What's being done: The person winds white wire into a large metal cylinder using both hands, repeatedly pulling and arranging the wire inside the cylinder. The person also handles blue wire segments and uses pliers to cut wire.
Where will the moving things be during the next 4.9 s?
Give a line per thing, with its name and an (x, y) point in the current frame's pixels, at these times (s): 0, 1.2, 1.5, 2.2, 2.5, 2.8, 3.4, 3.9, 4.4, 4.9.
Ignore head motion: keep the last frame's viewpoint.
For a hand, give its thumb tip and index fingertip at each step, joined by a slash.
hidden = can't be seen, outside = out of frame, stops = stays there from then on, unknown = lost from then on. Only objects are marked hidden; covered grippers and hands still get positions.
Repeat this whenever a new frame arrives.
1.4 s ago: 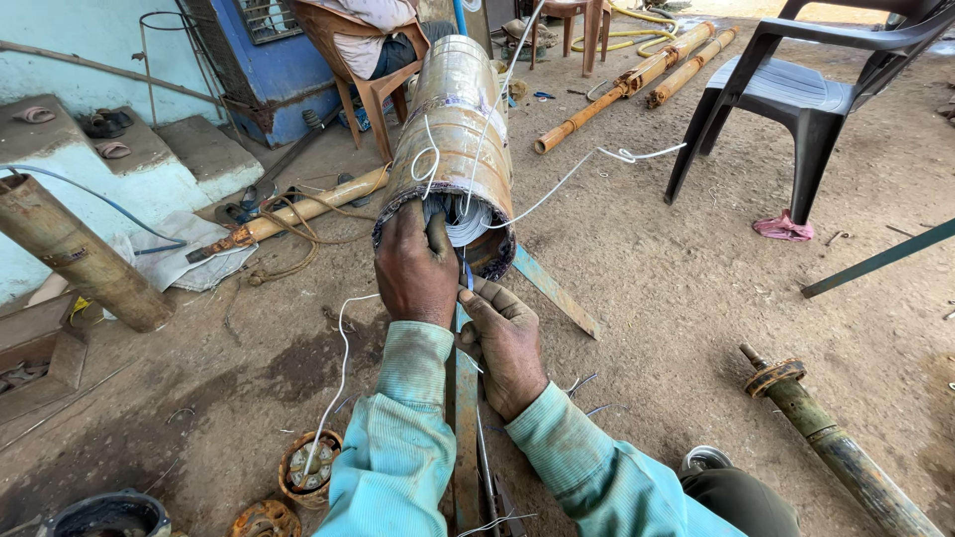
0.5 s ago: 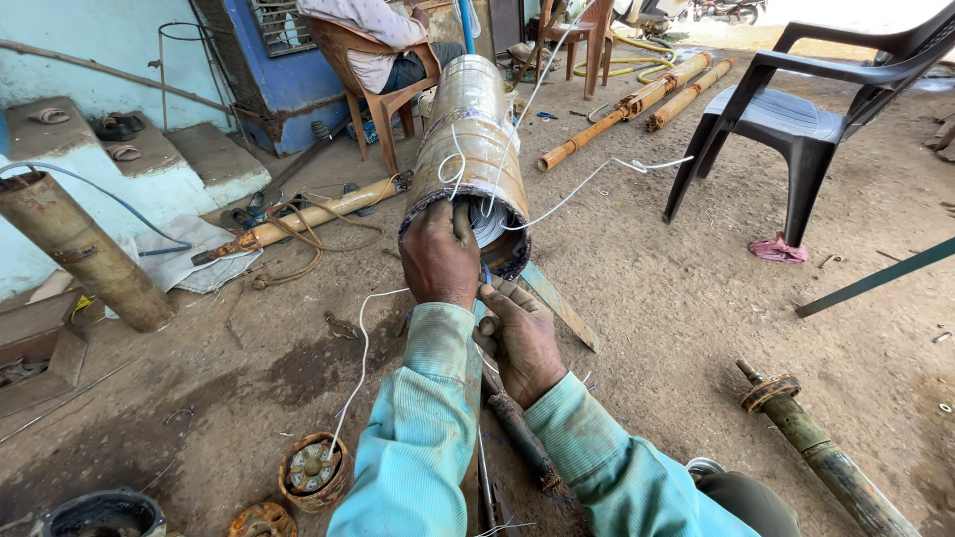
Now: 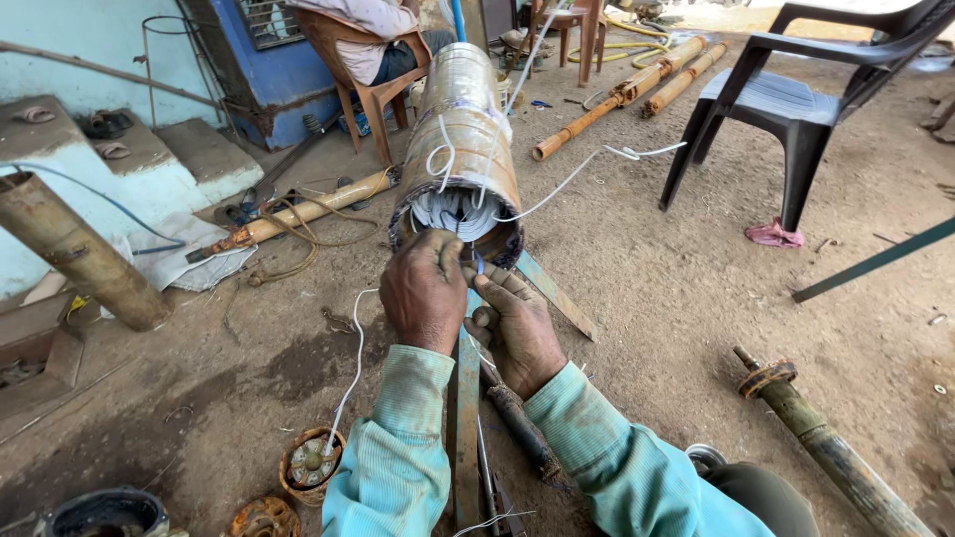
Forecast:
blue plastic binding strip: (479, 264) (451, 268) (435, 300) (433, 308) (413, 301) (416, 310) (409, 339) (380, 363) (431, 364) (453, 286)
left hand: (452, 243)/(452, 243) (442, 272)/(442, 264) (425, 324)/(400, 305) (423, 330)/(441, 331) (406, 331)/(429, 325) (404, 340)/(429, 334) (409, 368)/(433, 370) (384, 404)/(410, 412) (422, 437)/(444, 441) (441, 319)/(450, 346)
right hand: (484, 283)/(474, 274) (461, 273)/(465, 267) (465, 274)/(473, 271) (453, 265)/(469, 267) (450, 273)/(469, 280) (465, 253)/(462, 259) (513, 291)/(501, 265) (490, 305)/(485, 285) (485, 304)/(490, 304) (496, 315)/(493, 300)

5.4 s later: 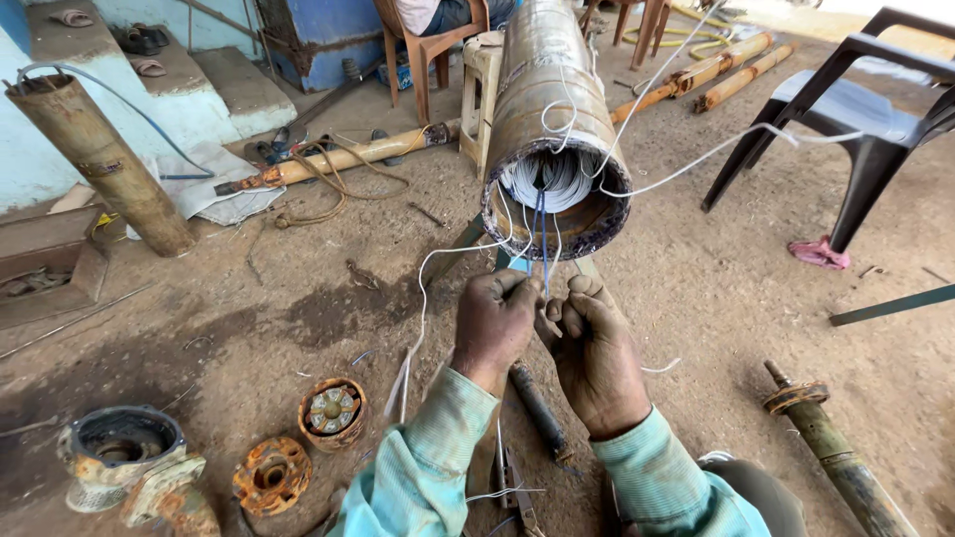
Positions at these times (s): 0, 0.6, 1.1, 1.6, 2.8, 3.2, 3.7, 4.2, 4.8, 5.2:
blue plastic binding strip: (545, 257) (561, 224) (545, 297) (576, 352) (544, 245) (580, 304) (589, 287) (540, 280) (527, 268) (543, 271)
left hand: (531, 285)/(534, 302) (566, 223)/(565, 255) (506, 221)/(521, 261) (532, 286)/(543, 328) (593, 360)/(577, 365) (541, 283)/(550, 254) (536, 251)/(546, 245) (511, 249)/(524, 289) (487, 248)/(520, 273) (505, 248)/(523, 267)
right hand: (579, 300)/(575, 286) (575, 276)/(563, 283) (544, 272)/(558, 299) (545, 269)/(547, 284) (571, 260)/(561, 275) (591, 255)/(595, 273) (593, 238)/(579, 235) (532, 186)/(550, 208) (512, 198)/(542, 211) (550, 215)/(569, 191)

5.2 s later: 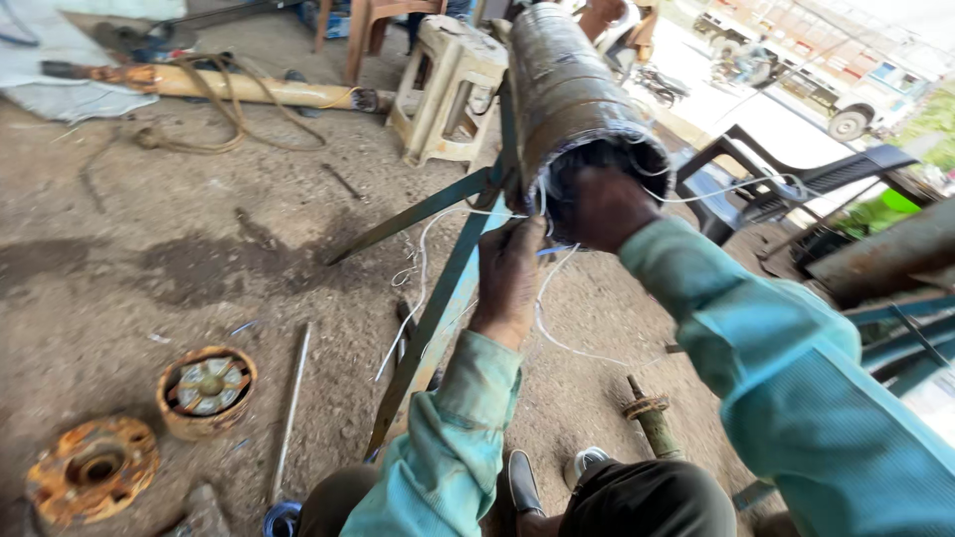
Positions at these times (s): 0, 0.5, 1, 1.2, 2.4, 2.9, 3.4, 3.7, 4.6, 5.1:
blue plastic binding strip: (552, 251) (558, 241) (569, 259) (564, 270) (579, 301) (565, 296) (560, 331) (561, 280) (575, 202) (591, 224)
left hand: (540, 217)/(550, 240) (535, 218)/(541, 236) (559, 232)/(562, 263) (560, 245)/(567, 272) (551, 244)/(561, 269) (540, 250)/(544, 274) (541, 263)/(552, 282) (575, 281)/(578, 273) (602, 211)/(591, 223) (585, 248)/(612, 228)
right hand: (560, 201)/(580, 184) (572, 195)/(584, 199) (578, 191)/(581, 192) (573, 203)/(578, 193) (613, 153)/(599, 171) (595, 163)/(580, 184) (603, 221)/(592, 239) (579, 245)/(563, 257) (571, 269)/(560, 271) (582, 268)/(565, 282)

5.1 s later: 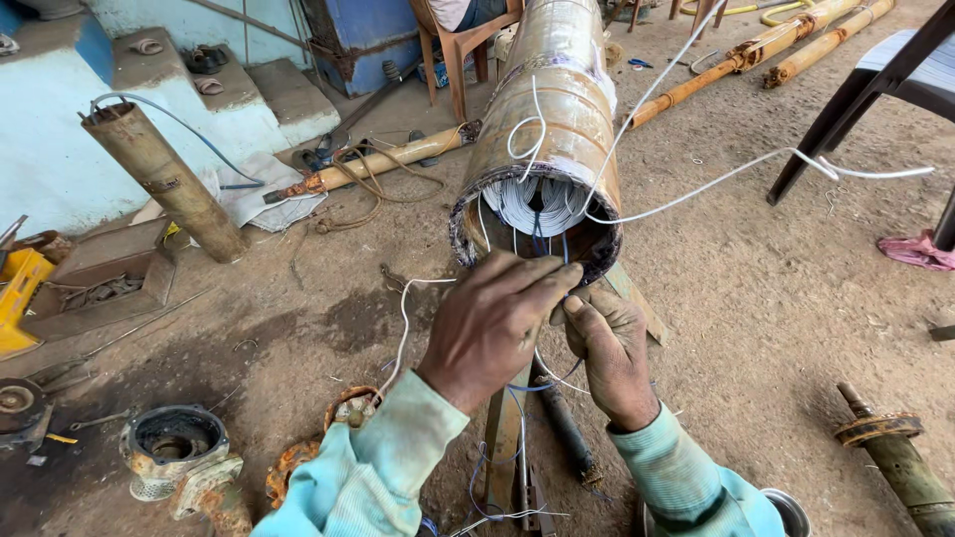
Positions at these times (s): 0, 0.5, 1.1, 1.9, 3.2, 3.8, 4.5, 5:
blue plastic binding strip: (564, 254) (552, 272) (550, 286) (561, 280) (576, 281) (591, 263) (557, 277) (562, 291)
left hand: (541, 293)/(569, 264) (555, 283)/(562, 258) (543, 309)/(563, 326) (516, 233)/(528, 228) (506, 215)/(498, 222) (521, 198)/(514, 205) (495, 252)/(510, 233) (520, 230)/(510, 236)
right hand: (579, 302)/(562, 321) (585, 299)/(564, 319) (558, 301)/(544, 308) (576, 318)/(566, 320) (618, 306)/(595, 342) (620, 309)/(589, 334) (610, 335)/(578, 357) (597, 346)/(549, 333)

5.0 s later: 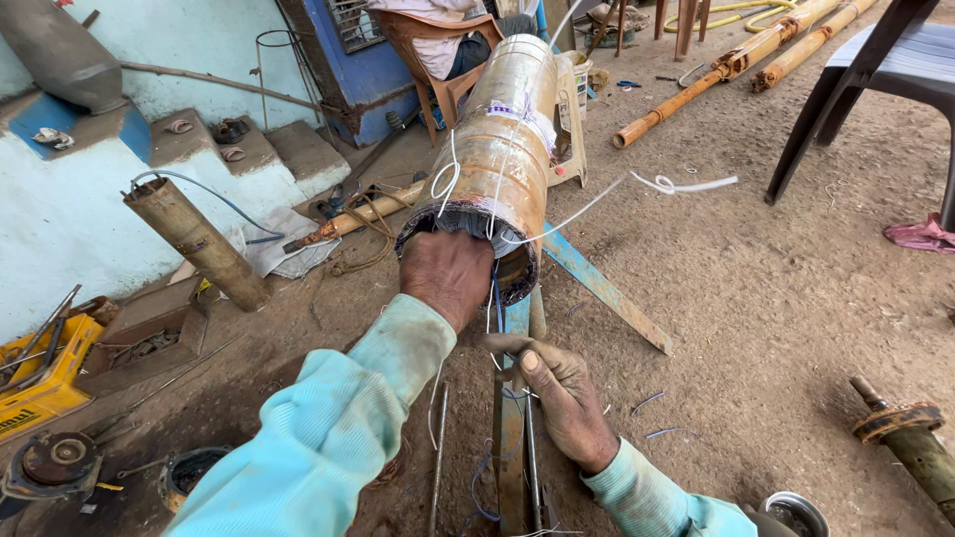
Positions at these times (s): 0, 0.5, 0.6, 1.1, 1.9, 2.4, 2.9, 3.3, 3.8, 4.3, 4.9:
blue plastic binding strip: (498, 310) (494, 286) (496, 290) (502, 283) (503, 307) (493, 306) (494, 308) (498, 299) (507, 361) (513, 363) (514, 368)
left hand: (471, 261)/(465, 267) (479, 236)/(472, 226) (475, 247)/(468, 240) (480, 223)/(478, 216) (444, 279)/(447, 291) (477, 255)/(471, 247) (494, 255)/(491, 252) (478, 264)/(486, 262) (491, 301)/(499, 291) (482, 290)/(492, 277) (486, 275)/(485, 279)
right hand: (530, 357)/(494, 350) (490, 362)/(485, 372) (492, 355)/(476, 357) (514, 301)/(501, 336) (551, 343)/(538, 375) (553, 338)/(542, 377) (554, 336)/(542, 375) (571, 299)/(556, 342) (568, 276)/(555, 319) (568, 283)/(556, 327) (567, 288)/(553, 333)

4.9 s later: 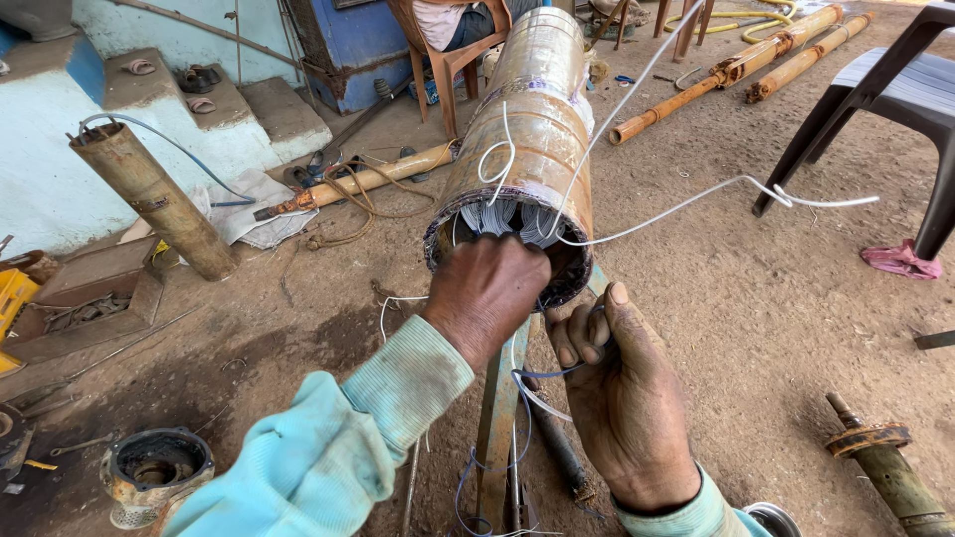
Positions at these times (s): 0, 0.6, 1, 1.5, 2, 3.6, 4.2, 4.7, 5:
blue plastic binding strip: (549, 373) (539, 310) (545, 391) (550, 308) (555, 318) (564, 318) (544, 443) (542, 396) (541, 376)
left hand: (516, 267)/(513, 271) (515, 280)/(529, 261) (521, 239)/(515, 243) (489, 244)/(499, 231) (494, 258)/(513, 248) (502, 227)/(502, 234) (520, 235)/(521, 231) outside outside
right hand: (627, 293)/(609, 341) (617, 304)/(601, 354) (604, 320)/(589, 371) (603, 323)/(588, 372) (607, 325)/(592, 373) (623, 318)/(608, 365) (627, 342)/(610, 385) unknown

